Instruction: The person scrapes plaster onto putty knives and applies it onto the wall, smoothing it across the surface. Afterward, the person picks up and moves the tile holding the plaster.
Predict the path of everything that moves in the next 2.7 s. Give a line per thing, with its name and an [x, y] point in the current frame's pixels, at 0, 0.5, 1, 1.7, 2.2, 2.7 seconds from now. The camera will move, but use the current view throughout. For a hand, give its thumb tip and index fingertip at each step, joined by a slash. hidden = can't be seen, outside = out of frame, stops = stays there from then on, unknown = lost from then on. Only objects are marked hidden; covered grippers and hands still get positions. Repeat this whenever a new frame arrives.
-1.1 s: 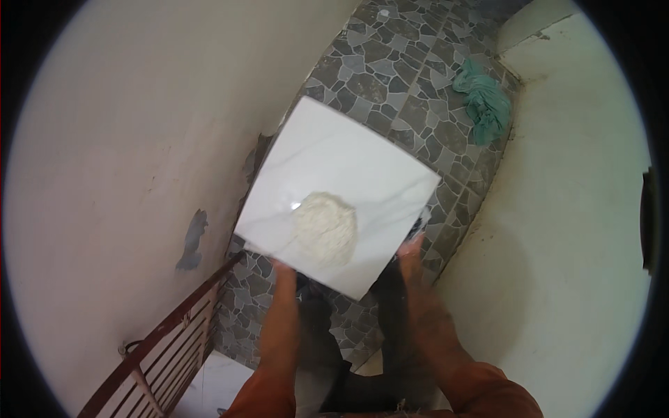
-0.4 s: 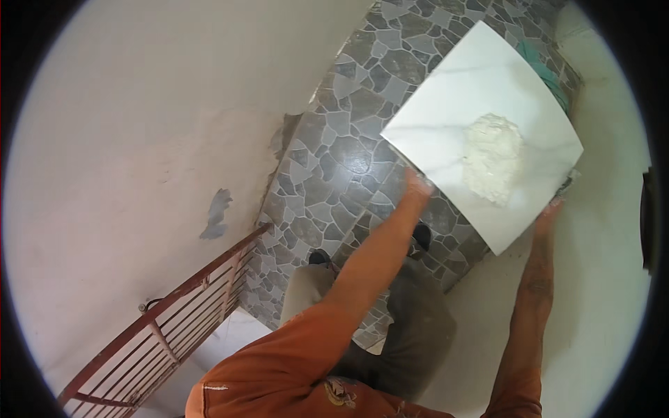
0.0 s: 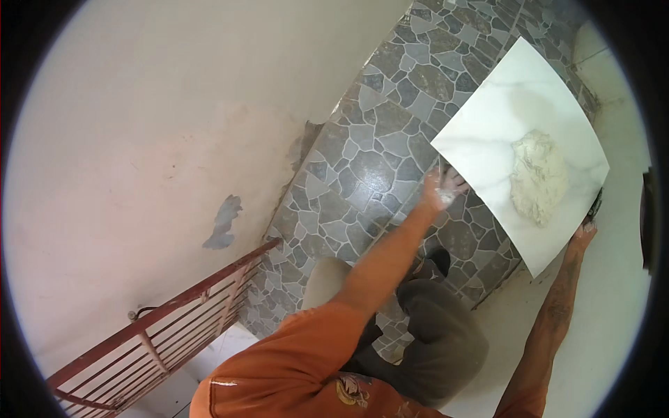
white square tile with plaster: [525, 155] [507, 177] stops
wide white putty knife: [443, 173] [372, 112] [390, 134] [415, 156] [432, 174] [473, 197]
dark metal putty knife: [595, 206] [608, 217] [544, 228] [552, 218] [554, 225] [575, 235]
left hand: [434, 161]/[449, 156] [358, 116]/[366, 111] [360, 127]/[369, 117] [390, 143]/[398, 134] [413, 154]/[423, 147] [457, 173]/[470, 166]
right hand: [579, 212]/[577, 213] [605, 237]/[615, 232] [552, 252]/[555, 232] [556, 248]/[553, 221] [565, 240]/[573, 221] [578, 258]/[587, 238]

